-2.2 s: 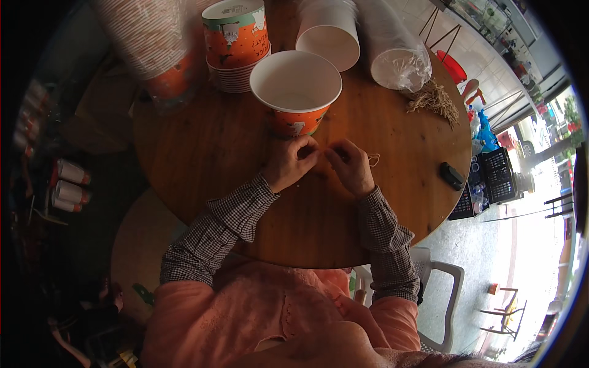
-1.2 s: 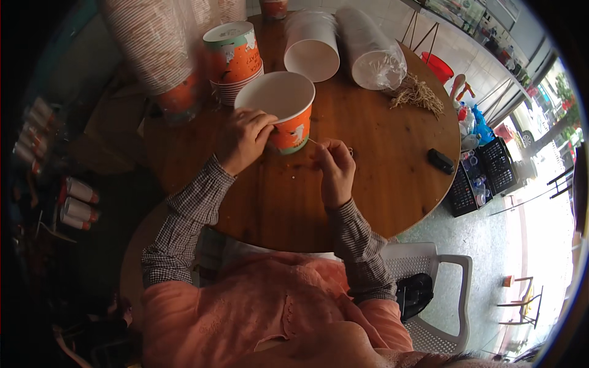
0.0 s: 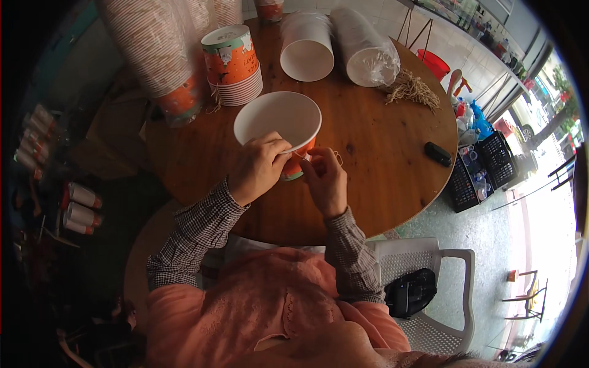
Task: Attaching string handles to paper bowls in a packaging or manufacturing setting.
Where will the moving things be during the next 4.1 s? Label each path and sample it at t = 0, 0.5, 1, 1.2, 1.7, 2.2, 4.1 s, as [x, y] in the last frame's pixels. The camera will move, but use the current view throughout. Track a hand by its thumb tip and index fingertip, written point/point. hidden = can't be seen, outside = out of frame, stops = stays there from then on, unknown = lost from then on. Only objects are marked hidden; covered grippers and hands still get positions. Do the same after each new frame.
piece of tan twine: [313, 158] [302, 157] [293, 160] [295, 157] [300, 156] [306, 151] [287, 175]
left hand: [287, 153]/[288, 147] [285, 158]/[282, 153] [288, 145]/[289, 140] [285, 139]/[286, 128] [295, 147]/[294, 136] [292, 148]/[294, 145] [289, 134]/[292, 135]
right hand: [309, 159]/[313, 154] [305, 145]/[307, 141] [288, 153]/[289, 143] [291, 144]/[292, 139] [300, 137]/[299, 138] [324, 129]/[319, 122] [294, 141]/[293, 134]

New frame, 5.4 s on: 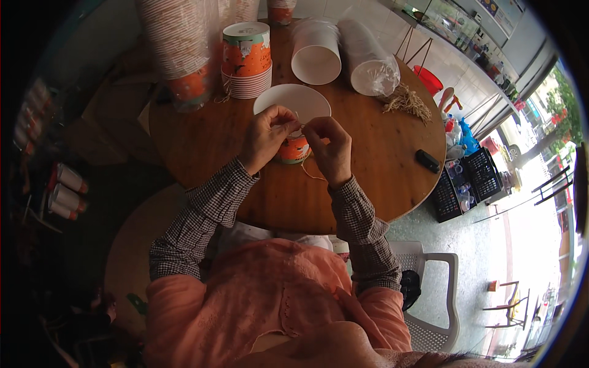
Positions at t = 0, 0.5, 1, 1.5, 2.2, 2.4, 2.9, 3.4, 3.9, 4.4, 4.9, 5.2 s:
orange printed paper bowl: [292, 121] [293, 122] [296, 125] [296, 125] [296, 125] [296, 125] [296, 125] [296, 125] [298, 126] [295, 126] [305, 121] [320, 134]
piece of tan twine: [303, 160] [300, 161] [300, 160] [306, 159] [314, 161] [311, 158] [310, 149] [317, 142] [322, 159] [315, 120] [321, 121] [338, 132]
left hand: [299, 122]/[296, 119] [296, 126]/[297, 120] [296, 122]/[302, 126] [301, 123]/[303, 123] [302, 125]/[304, 125] [302, 127]/[305, 126] [300, 121]/[302, 121] [293, 124]/[292, 121] [310, 131]/[310, 125] [297, 137]/[293, 137] [304, 142]/[301, 135] [318, 148]/[315, 138]
right hand: [309, 130]/[311, 127] [308, 129]/[310, 124] [302, 129]/[309, 120] [310, 131]/[315, 119] [313, 127]/[311, 119] [315, 127]/[314, 122] [315, 132]/[315, 132] [323, 137]/[323, 138] [321, 132]/[323, 128] [337, 105]/[342, 96] [352, 100]/[352, 90] [361, 101]/[359, 93]

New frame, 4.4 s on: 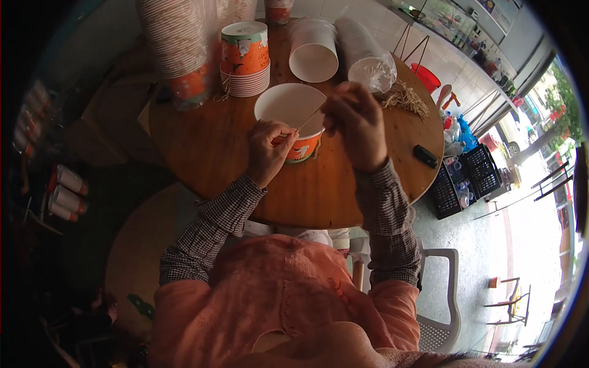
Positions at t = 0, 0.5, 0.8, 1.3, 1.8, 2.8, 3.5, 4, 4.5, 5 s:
orange printed paper bowl: [294, 121] [303, 116] [318, 128] [322, 134] [320, 137] [311, 155] stops
piece of tan twine: [313, 114] [318, 114] [335, 124] [342, 132] [378, 137] [332, 181] [322, 200] [322, 202] [320, 204] [320, 194]
left hand: [296, 131]/[291, 132] [302, 136]/[299, 130] [316, 141]/[313, 132] [328, 157]/[324, 151] [309, 149]/[306, 147] [313, 219]/[327, 218] [296, 239]/[294, 236] [280, 237]/[281, 242] [297, 248]/[293, 247] [303, 241]/[305, 240]
right hand: [334, 98]/[338, 90] [348, 92]/[348, 84] [357, 94]/[354, 86] [367, 105]/[365, 96] [404, 127]/[402, 119] [362, 189]/[356, 183] [306, 239]/[304, 233] [311, 244]/[311, 244] [306, 247]/[310, 245] [314, 242]/[315, 243]

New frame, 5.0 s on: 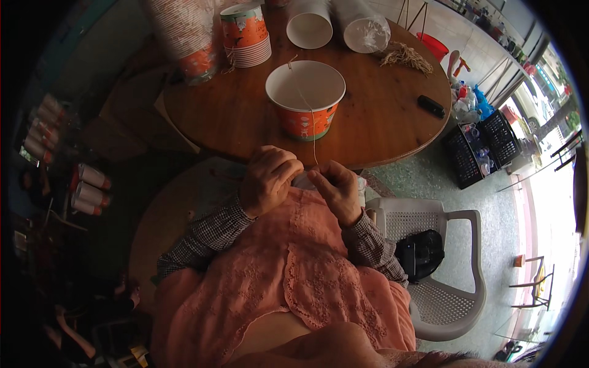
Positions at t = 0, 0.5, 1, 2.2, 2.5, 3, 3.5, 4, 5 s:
orange printed paper bowl: [306, 98] [306, 97] [294, 116] stops
piece of tan twine: [313, 124] [353, 102] [333, 111] [305, 112] [325, 124] [327, 118] [327, 119] [329, 120] [293, 117]
left hand: [299, 169]/[300, 166] [314, 115]/[313, 106] [294, 135]/[297, 133] [295, 133]/[295, 131] [296, 132]/[299, 127] [303, 132]/[303, 124] [302, 131]/[304, 123] [303, 132]/[307, 124] [289, 109]/[291, 107]
right hand: [312, 173]/[314, 175] [393, 108]/[387, 107] [308, 163]/[308, 156] [289, 173]/[287, 168] [311, 153]/[312, 151] [315, 141]/[316, 140] [313, 144]/[316, 142] [313, 140]/[315, 139] [299, 118]/[299, 111]

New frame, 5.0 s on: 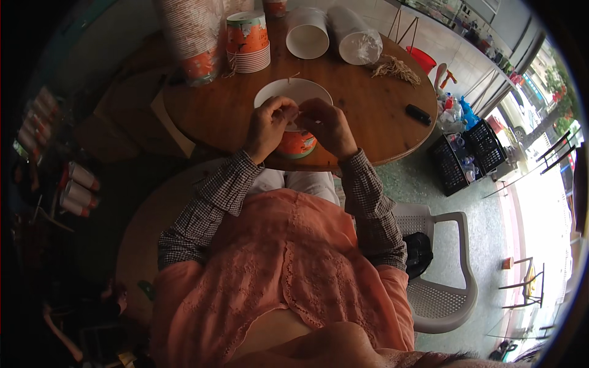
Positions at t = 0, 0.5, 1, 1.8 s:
piece of tan twine: [296, 118] [300, 113] [303, 116] [312, 121]
left hand: [294, 110]/[295, 109] [299, 118]/[296, 105] [305, 121]/[301, 114] [304, 119]/[306, 119]
right hand: [303, 119]/[302, 113] [306, 112]/[307, 108] [310, 107]/[312, 100] [321, 134]/[327, 119]

